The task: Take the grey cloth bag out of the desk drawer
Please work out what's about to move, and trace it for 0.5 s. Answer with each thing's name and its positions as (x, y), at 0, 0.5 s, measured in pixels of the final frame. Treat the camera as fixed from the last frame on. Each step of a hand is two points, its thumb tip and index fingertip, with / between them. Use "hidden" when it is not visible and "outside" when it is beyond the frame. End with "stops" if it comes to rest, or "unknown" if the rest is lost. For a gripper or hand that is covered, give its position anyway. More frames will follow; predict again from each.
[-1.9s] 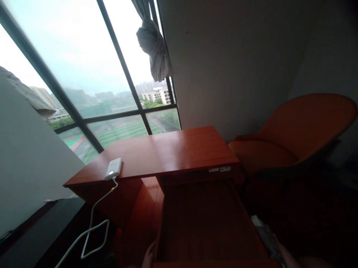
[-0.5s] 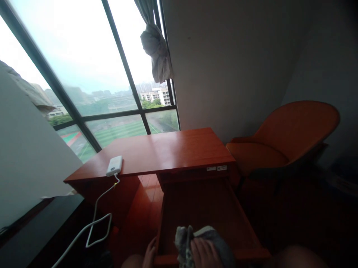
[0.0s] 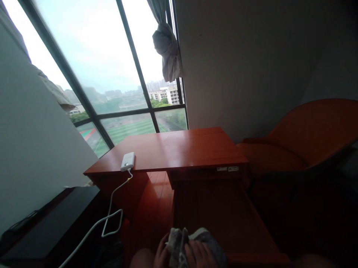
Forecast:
grey patterned cloth bag: (193, 246) (222, 238)
right hand: (194, 256)/(186, 247) (227, 250)/(219, 233)

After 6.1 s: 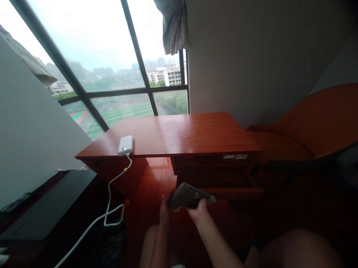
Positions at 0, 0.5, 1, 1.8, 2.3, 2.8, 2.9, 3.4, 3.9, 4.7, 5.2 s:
grey patterned cloth bag: (190, 196) (187, 191) (221, 192) (234, 200) (243, 204) (241, 202) (241, 199) (235, 207) (231, 208) (221, 221) (219, 222)
red-brown wooden desk drawer: hidden (217, 183) (210, 182) (214, 178) (212, 172) (209, 166) stops
right hand: (197, 191)/(189, 190) (198, 197)/(195, 192) (229, 186)/(226, 186) unknown

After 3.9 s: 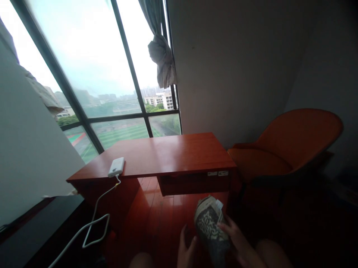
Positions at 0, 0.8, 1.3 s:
grey patterned cloth bag: (211, 227) (202, 242) (200, 243)
left hand: (197, 237)/(192, 227) (194, 242)/(199, 239) (190, 238)/(198, 237)
right hand: (217, 223)/(214, 214) (216, 234)/(212, 220) (214, 235)/(216, 236)

